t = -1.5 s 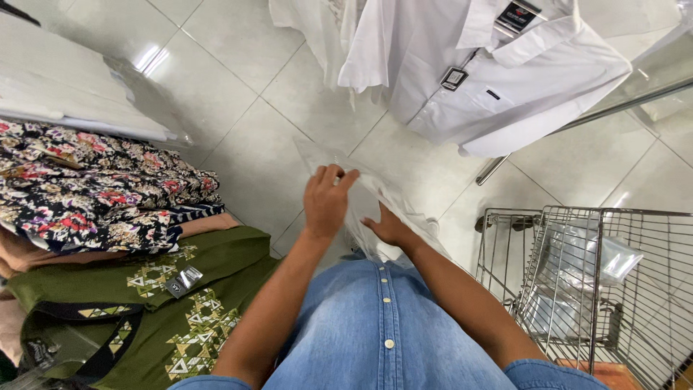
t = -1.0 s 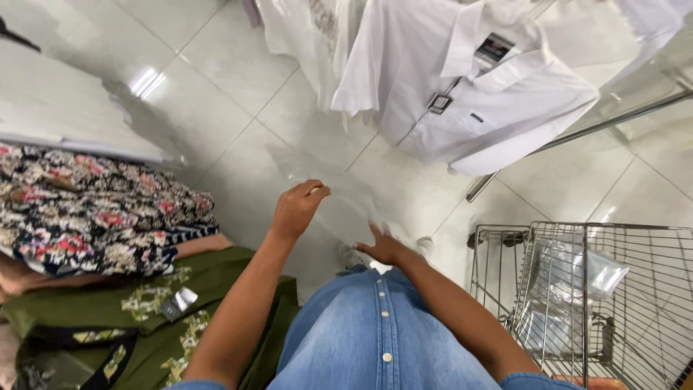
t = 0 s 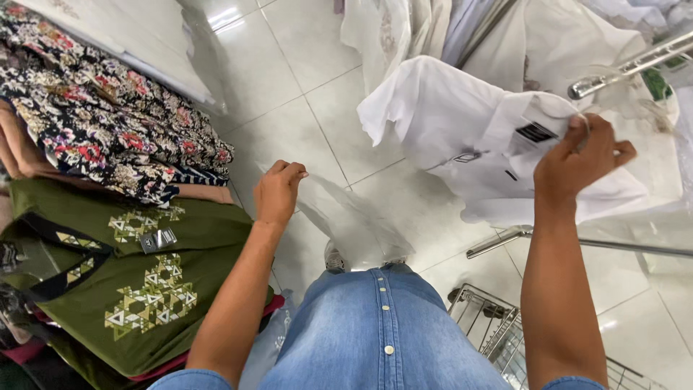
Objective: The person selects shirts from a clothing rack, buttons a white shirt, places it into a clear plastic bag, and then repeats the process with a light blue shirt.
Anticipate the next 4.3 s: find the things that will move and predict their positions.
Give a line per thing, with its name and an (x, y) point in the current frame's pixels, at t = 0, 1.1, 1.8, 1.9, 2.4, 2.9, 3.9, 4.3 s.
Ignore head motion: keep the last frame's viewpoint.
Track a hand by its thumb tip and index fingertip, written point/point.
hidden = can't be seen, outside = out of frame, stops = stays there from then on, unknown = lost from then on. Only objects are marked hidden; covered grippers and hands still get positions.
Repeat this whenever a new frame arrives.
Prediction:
white collared shirt on hanger: (487, 146) (447, 267) (357, 255) (367, 252) (358, 243) (340, 277) (351, 294) (331, 279)
clear plastic garment bag: (341, 217) (315, 196) (291, 195) (285, 189) (314, 190) (298, 214) (303, 220) (256, 192)
left hand: (302, 173)/(306, 172) (283, 167)/(286, 168) (310, 219)/(321, 222) (318, 229)/(325, 236) (288, 215)/(294, 218) (319, 232)/(320, 237) (289, 208)/(294, 217) (301, 246)/(309, 251)
right hand: (587, 122)/(577, 123) (446, 207)/(433, 180) (373, 224)/(374, 220) (380, 218)/(385, 211) (385, 212)/(380, 197) (342, 235)/(328, 226) (360, 257)/(348, 247) (334, 232)/(323, 224)

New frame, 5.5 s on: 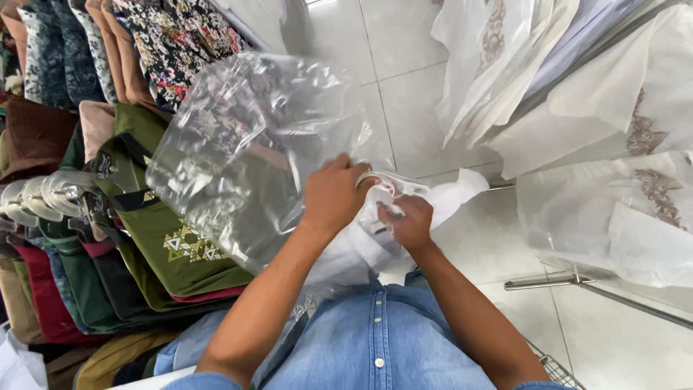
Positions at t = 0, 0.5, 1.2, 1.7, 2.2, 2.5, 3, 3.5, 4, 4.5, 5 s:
white collared shirt on hanger: (374, 233) (386, 249) (396, 227) (454, 207) (429, 191) (409, 187) (404, 192) (406, 214) (414, 251) (391, 221) (378, 197)
clear plastic garment bag: (260, 152) (293, 192) (357, 133) (427, 66) (418, 53) (394, 40) (384, 71) (389, 91) (409, 156) (347, 148) (330, 101)
left hand: (376, 180)/(368, 169) (422, 205)/(420, 206) (403, 167)/(404, 162) (431, 159)/(431, 158) (433, 130)/(433, 129) (409, 140)/(411, 139) (374, 145)/(375, 147) (377, 170)/(381, 173) (379, 211)/(384, 217) (367, 190)/(372, 194) (356, 184)/(361, 187)
right hand: (376, 205)/(389, 205) (383, 213)/(386, 212) (423, 191)/(429, 171) (511, 190)/(528, 156) (517, 256)/(534, 233) (515, 205)/(511, 197) (544, 221)/(546, 209) (524, 234)/(576, 250) (538, 209)/(554, 192) (451, 132)/(470, 53) (469, 179)/(442, 204)

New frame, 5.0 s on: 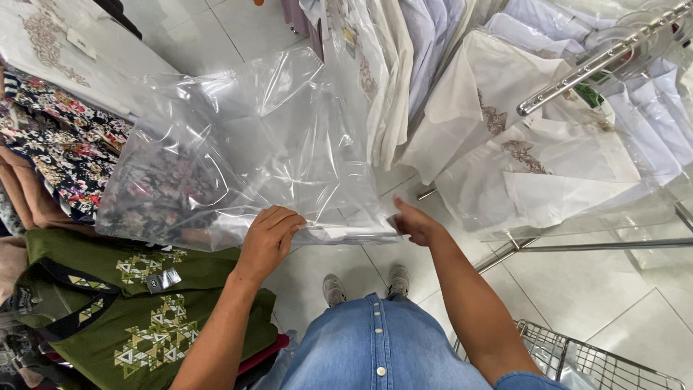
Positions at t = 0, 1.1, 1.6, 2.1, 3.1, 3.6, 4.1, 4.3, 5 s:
white collared shirt on hanger: (325, 231) (360, 249) (349, 244) (332, 232) (340, 250) (373, 239) (357, 223) (367, 223) (398, 198)
clear plastic garment bag: (254, 163) (288, 197) (276, 193) (261, 171) (278, 186) (288, 181) (339, 159) (361, 162) (384, 131)
left hand: (300, 223)/(305, 224) (322, 237)/(328, 235) (310, 228)/(314, 226) (286, 209)/(286, 209) (288, 209)/(286, 208) (375, 211)/(382, 181) (428, 235)/(440, 217) (473, 270)/(481, 267) (292, 181)/(264, 177)
right hand: (395, 191)/(383, 220) (442, 234)/(456, 213) (435, 216)/(432, 211) (411, 211)/(415, 201) (400, 229)/(387, 228) (408, 221)/(410, 193) (415, 208)/(410, 208) (425, 194)/(424, 201) (505, 188)/(482, 174)

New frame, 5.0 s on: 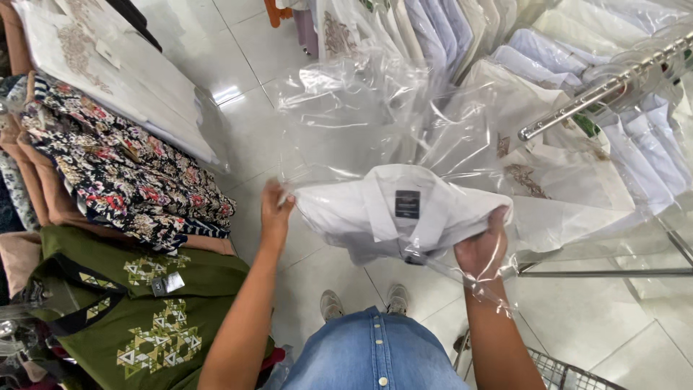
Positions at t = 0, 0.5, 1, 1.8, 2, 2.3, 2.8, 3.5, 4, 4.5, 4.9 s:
white collared shirt on hanger: (401, 217) (400, 211) (376, 220) (385, 211) (397, 206) (405, 208) (400, 213) (369, 194) (353, 204) (335, 214) (352, 235)
clear plastic garment bag: (390, 152) (388, 129) (362, 113) (381, 124) (388, 130) (375, 151) (369, 132) (330, 115) (314, 94) (306, 137) (334, 171)
left hand: (300, 195)/(273, 190) (307, 171)/(301, 165) (291, 164)/(291, 162) (315, 190)/(299, 173) (333, 205)/(327, 199) (377, 256)/(369, 241) (411, 163)/(405, 149) (326, 114)/(320, 115) (326, 136)/(325, 137) (311, 142)/(310, 139) (326, 159)/(327, 150)
right hand: (505, 211)/(482, 197) (476, 221)/(463, 213) (410, 294)/(421, 272) (456, 175)/(453, 175) (459, 169)/(458, 170) (455, 170)/(454, 178) (413, 173)/(412, 170) (478, 194)/(477, 195) (400, 263)/(401, 251) (440, 185)/(433, 186) (445, 176)/(444, 178)

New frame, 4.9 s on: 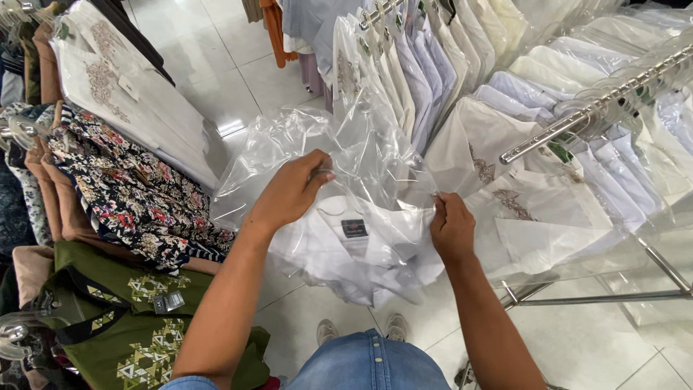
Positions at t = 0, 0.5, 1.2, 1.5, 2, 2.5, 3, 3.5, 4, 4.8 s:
white collared shirt on hanger: (352, 249) (369, 254) (379, 227) (381, 230) (378, 236) (380, 229) (357, 252) (353, 275) (360, 283) (390, 251)
clear plastic garment bag: (336, 190) (358, 203) (355, 156) (351, 156) (358, 176) (359, 167) (351, 198) (351, 228) (357, 235) (390, 229)
left hand: (330, 177)/(331, 169) (371, 211)/(372, 200) (362, 179)/(363, 176) (362, 179)/(363, 179) (369, 186)/(371, 185) (367, 172)/(374, 167) (370, 179)/(366, 174) (370, 209)/(343, 211) (340, 215)/(347, 215) (368, 291)/(368, 290)
right hand: (438, 197)/(437, 199) (461, 199)/(457, 201) (447, 239)/(453, 245) (454, 221)/(456, 215) (481, 203)/(479, 209) (445, 230)/(444, 215) (422, 240)/(424, 254) (403, 283)/(410, 288) (412, 283)/(420, 295) (449, 273)/(440, 275)

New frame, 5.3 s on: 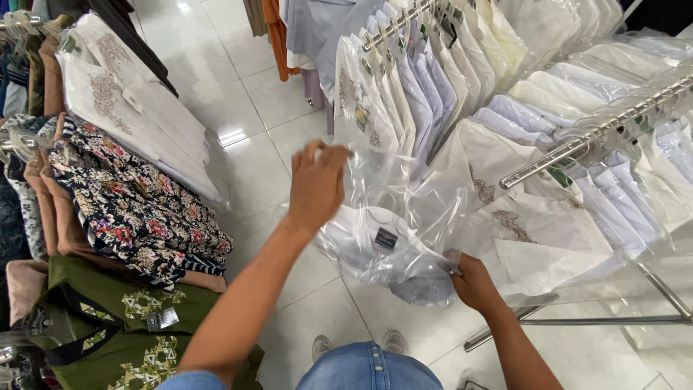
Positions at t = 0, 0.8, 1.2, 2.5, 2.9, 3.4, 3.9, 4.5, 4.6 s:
white collared shirt on hanger: (384, 251) (386, 253) (383, 261) (364, 207) (373, 229) (377, 269) (368, 279) (391, 261) (394, 259)
clear plastic garment bag: (390, 222) (386, 227) (383, 237) (361, 193) (373, 213) (377, 257) (363, 272) (393, 249) (396, 247)
left hand: (340, 167)/(351, 162) (351, 184)/(336, 182) (337, 189)/(336, 176) (340, 118)/(337, 125) (363, 145)/(362, 150) (391, 194)/(388, 197) (388, 203)/(393, 198) (306, 228)/(309, 209) (316, 222)/(316, 202)
right hand: (450, 268)/(440, 265) (452, 259)/(439, 247) (451, 267)/(438, 252) (424, 233)/(432, 231) (439, 236)/(472, 212) (400, 208)/(405, 182) (396, 206)/(392, 197) (467, 184)/(459, 181) (481, 182)/(472, 183)

